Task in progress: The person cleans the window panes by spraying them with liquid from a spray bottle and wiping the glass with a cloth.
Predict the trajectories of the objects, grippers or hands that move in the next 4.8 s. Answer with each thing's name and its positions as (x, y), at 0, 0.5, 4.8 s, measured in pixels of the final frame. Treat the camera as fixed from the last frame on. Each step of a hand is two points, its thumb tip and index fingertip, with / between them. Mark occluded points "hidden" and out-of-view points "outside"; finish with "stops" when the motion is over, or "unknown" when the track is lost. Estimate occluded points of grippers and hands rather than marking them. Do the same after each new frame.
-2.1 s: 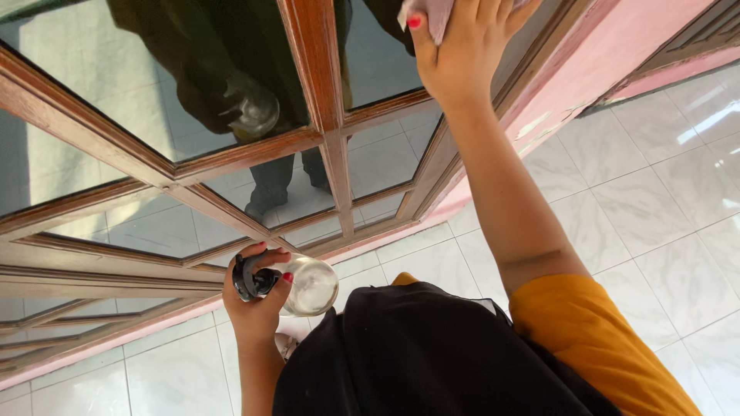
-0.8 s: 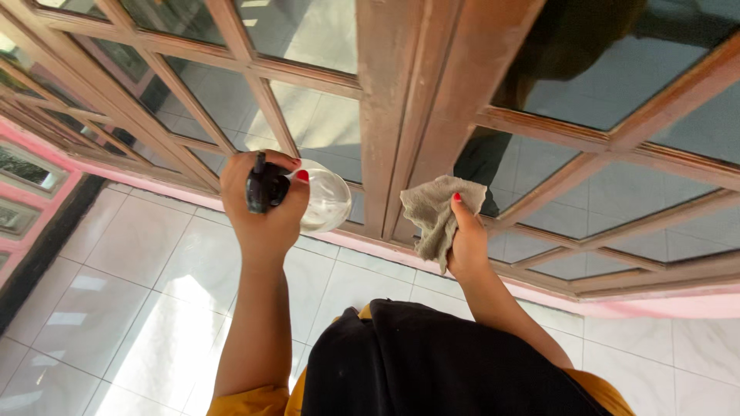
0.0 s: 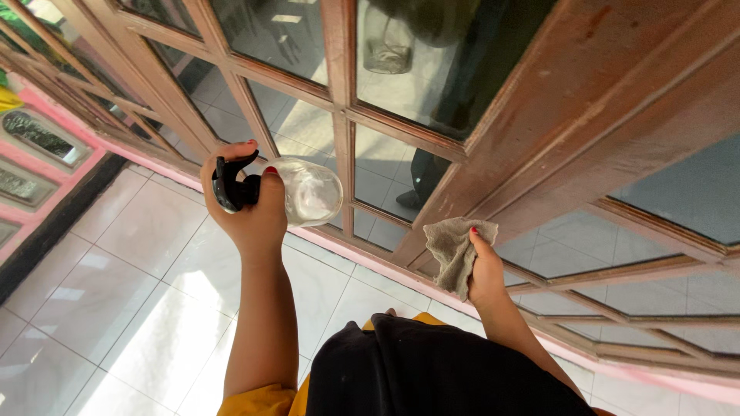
clear spray bottle with black trigger: (287, 191) (273, 218) (298, 156)
pink and grey cleaning cloth: (456, 251) (405, 222) hidden
left hand: (269, 176)/(251, 157) (257, 190)/(242, 190) (295, 124)/(299, 110)
right hand: (474, 231)/(460, 227) (417, 195)/(406, 195) unknown

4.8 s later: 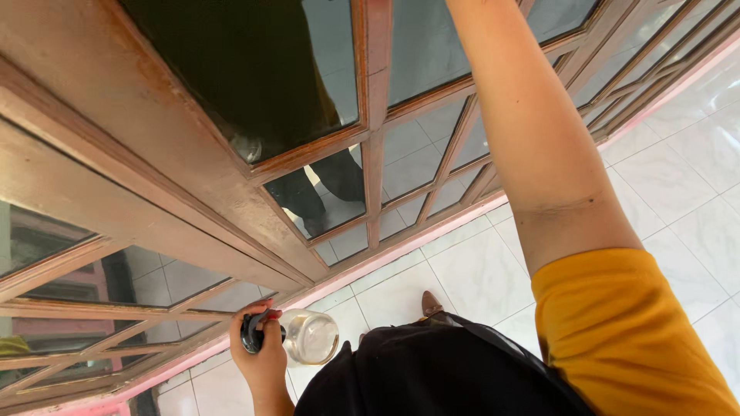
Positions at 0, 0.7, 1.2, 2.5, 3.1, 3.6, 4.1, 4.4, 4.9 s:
clear spray bottle with black trigger: (296, 336) (312, 330) (329, 333) (306, 334) (306, 335) (313, 351) (319, 374) (334, 386) outside
pink and grey cleaning cloth: hidden (424, 113) (309, 51) (399, 119) (423, 108) (432, 76) (445, 30) (400, 184) (338, 355)
left hand: (268, 318)/(261, 308) (284, 322)/(275, 311) (301, 322)/(294, 311) (280, 327)/(272, 316) (280, 327)/(273, 316) (281, 349)/(272, 339) (288, 370)/(279, 361) (307, 376)/(297, 368) outside

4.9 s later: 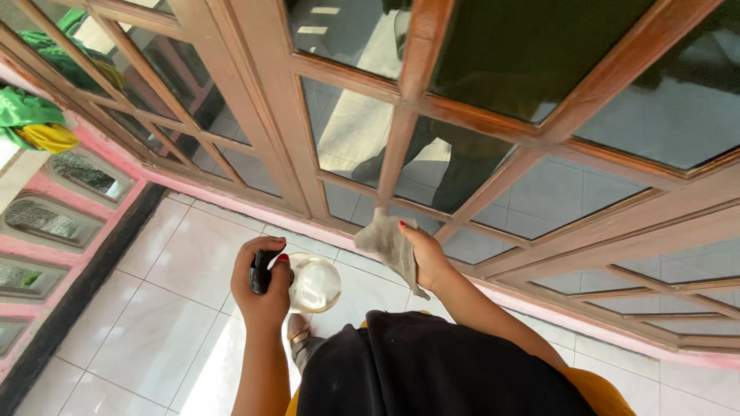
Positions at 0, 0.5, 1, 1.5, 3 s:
clear spray bottle with black trigger: (299, 281) (272, 269) (324, 246) (338, 261) (270, 234)
pink and grey cleaning cloth: (391, 245) (331, 280) (358, 284) (380, 273) (393, 228)
left hand: (281, 260)/(278, 245) (240, 265)/(219, 234) (316, 250)/(279, 205) (338, 270)/(302, 239) (265, 223)/(229, 188)
right hand: (406, 222)/(390, 222) (322, 271)/(314, 263) (365, 251)/(351, 246) (379, 251)/(365, 248) (412, 209)/(397, 201)

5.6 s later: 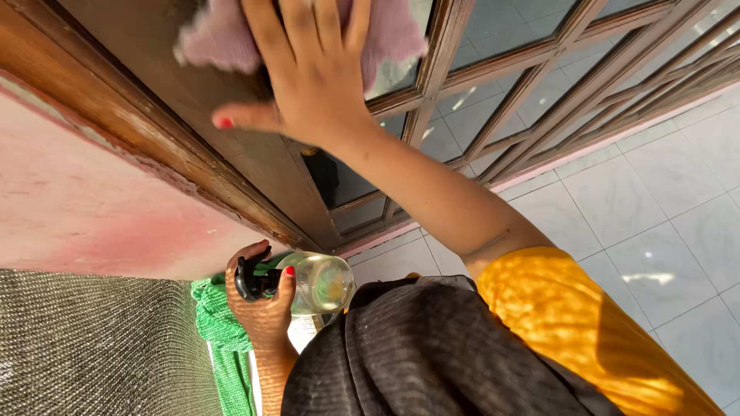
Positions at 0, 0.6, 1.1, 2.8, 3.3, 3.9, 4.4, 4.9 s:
clear spray bottle with black trigger: (303, 283) (337, 279) (358, 249) (374, 255) (375, 262) (376, 279) (350, 296) (390, 322)
pink and grey cleaning cloth: (303, 35) outside outside hidden (500, 52) outside (506, 128) (479, 217)
left hand: (292, 269)/(263, 250) (322, 266)/(299, 245) (343, 238)/(325, 211) (361, 242)/(343, 216) (359, 253)/(340, 231) (362, 268)/(339, 248) (333, 290)/(302, 279) (367, 311)/(344, 293)

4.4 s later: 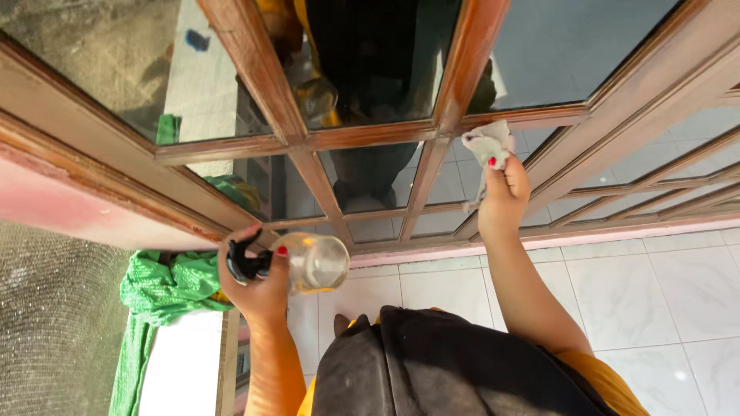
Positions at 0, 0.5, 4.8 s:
clear spray bottle with black trigger: (298, 261) (318, 286) (273, 341)
pink and grey cleaning cloth: (488, 148) (447, 227) hidden
left hand: (284, 252)/(258, 234) (301, 271)/(282, 249) (243, 326)/(235, 320)
right hand: (489, 165)/(485, 156) (465, 222)/(456, 212) unknown

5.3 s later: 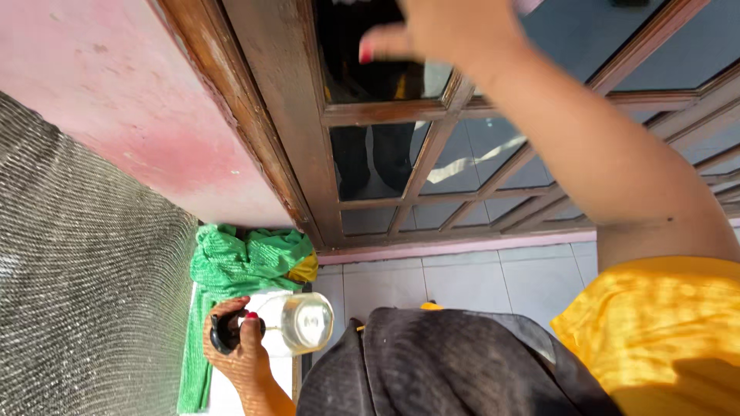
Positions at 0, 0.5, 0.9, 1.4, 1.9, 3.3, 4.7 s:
clear spray bottle with black trigger: (283, 324) (293, 315) (319, 304) (294, 370) outside outside (432, 259)
pink and grey cleaning cloth: (527, 6) (465, 88) (435, 127) (440, 131) (359, 304) outside (475, 224)
left hand: (249, 319)/(238, 309) (264, 300)/(254, 292) (296, 282)/(285, 272) (273, 353)/(262, 342) outside outside (425, 246)/(420, 230)

